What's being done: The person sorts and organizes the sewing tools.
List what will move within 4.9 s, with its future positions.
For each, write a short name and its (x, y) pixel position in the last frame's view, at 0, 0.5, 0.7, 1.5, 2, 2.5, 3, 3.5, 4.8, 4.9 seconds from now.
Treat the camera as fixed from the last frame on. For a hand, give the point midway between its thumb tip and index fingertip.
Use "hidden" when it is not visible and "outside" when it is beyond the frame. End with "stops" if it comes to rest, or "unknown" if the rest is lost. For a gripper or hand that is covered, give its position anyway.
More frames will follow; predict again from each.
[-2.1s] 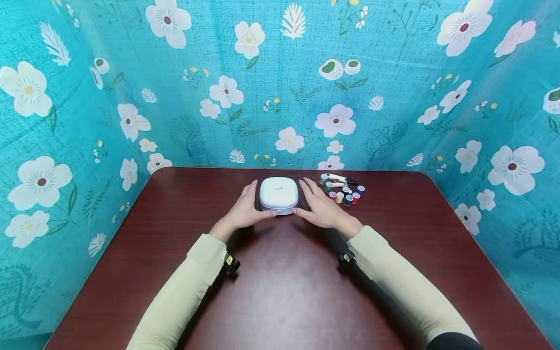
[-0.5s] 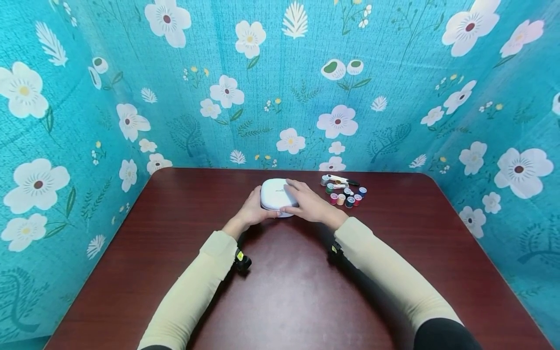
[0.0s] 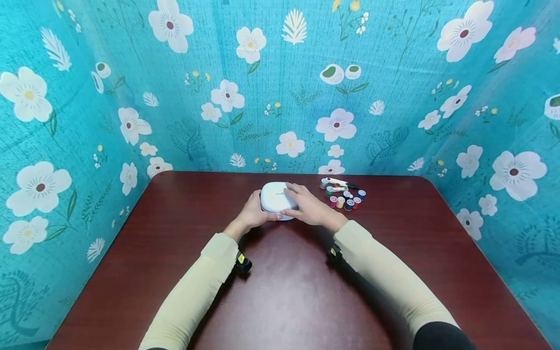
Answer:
right hand: (287, 201) (287, 201) (287, 201) (287, 201) (288, 199) (289, 198) (289, 195) (289, 191) (292, 174) (292, 173)

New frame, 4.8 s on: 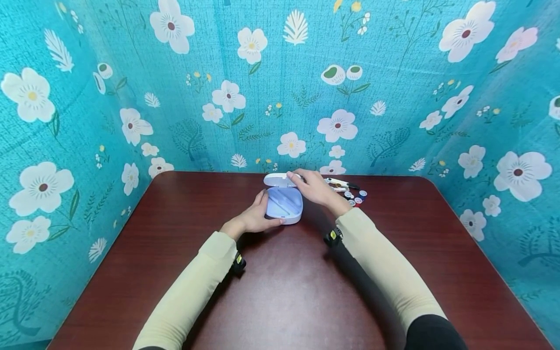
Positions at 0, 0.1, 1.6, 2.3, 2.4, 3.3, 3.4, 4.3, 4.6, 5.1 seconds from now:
right hand: (293, 174) (293, 174) (303, 166) (297, 180) (295, 184) (288, 200) (287, 201) (285, 201) (286, 200) (288, 197)

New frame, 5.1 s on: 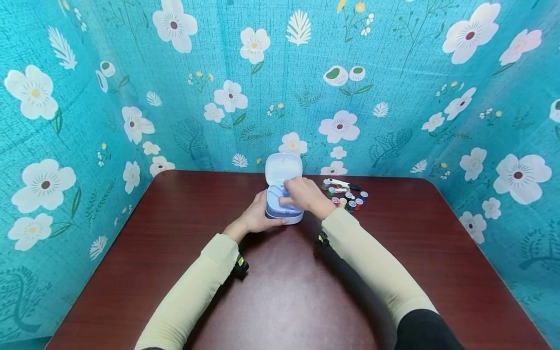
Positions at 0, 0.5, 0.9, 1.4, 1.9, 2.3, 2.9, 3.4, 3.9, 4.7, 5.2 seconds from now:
blue divided insert tray: (284, 200) (288, 197) (291, 196) (299, 197) (304, 201) (304, 207) (301, 220) (299, 230) (298, 243) (298, 252) (298, 254)
right hand: (290, 197) (294, 195) (297, 194) (306, 193) (308, 198) (308, 204) (307, 217) (304, 228) (301, 241) (300, 249) (298, 251)

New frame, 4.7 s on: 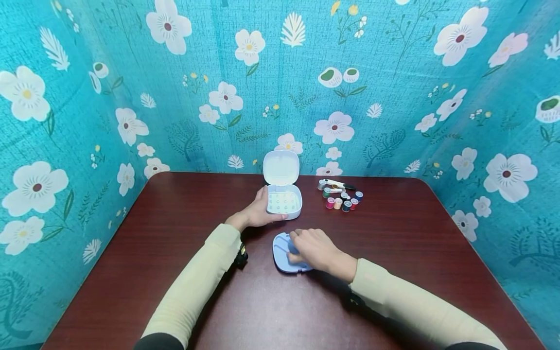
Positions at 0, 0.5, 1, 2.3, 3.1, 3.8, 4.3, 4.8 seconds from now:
right hand: (296, 250) (295, 251) (295, 246) (311, 223) (324, 219) (339, 213) (348, 212) (351, 210)

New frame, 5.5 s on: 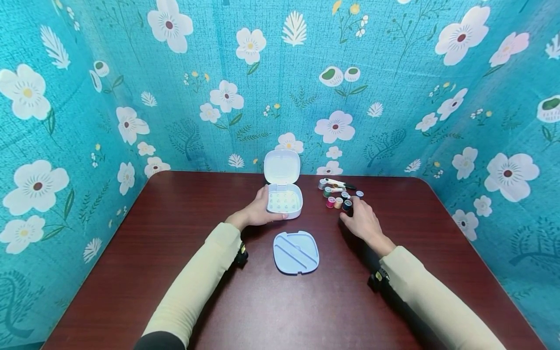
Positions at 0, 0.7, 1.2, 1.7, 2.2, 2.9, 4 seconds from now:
black thread spool: (347, 206) (348, 207) (348, 206) (347, 207) (343, 209) (330, 211) (311, 202)
right hand: (351, 205) (349, 207) (349, 206) (348, 207) (346, 208) (336, 207) (315, 199)

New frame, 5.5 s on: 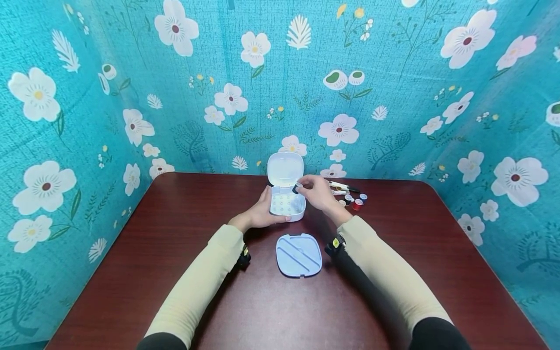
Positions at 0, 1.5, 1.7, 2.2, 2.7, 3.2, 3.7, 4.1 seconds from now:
black thread spool: (297, 189) (278, 192) (277, 193) stops
right hand: (302, 185) (283, 189) (282, 190) stops

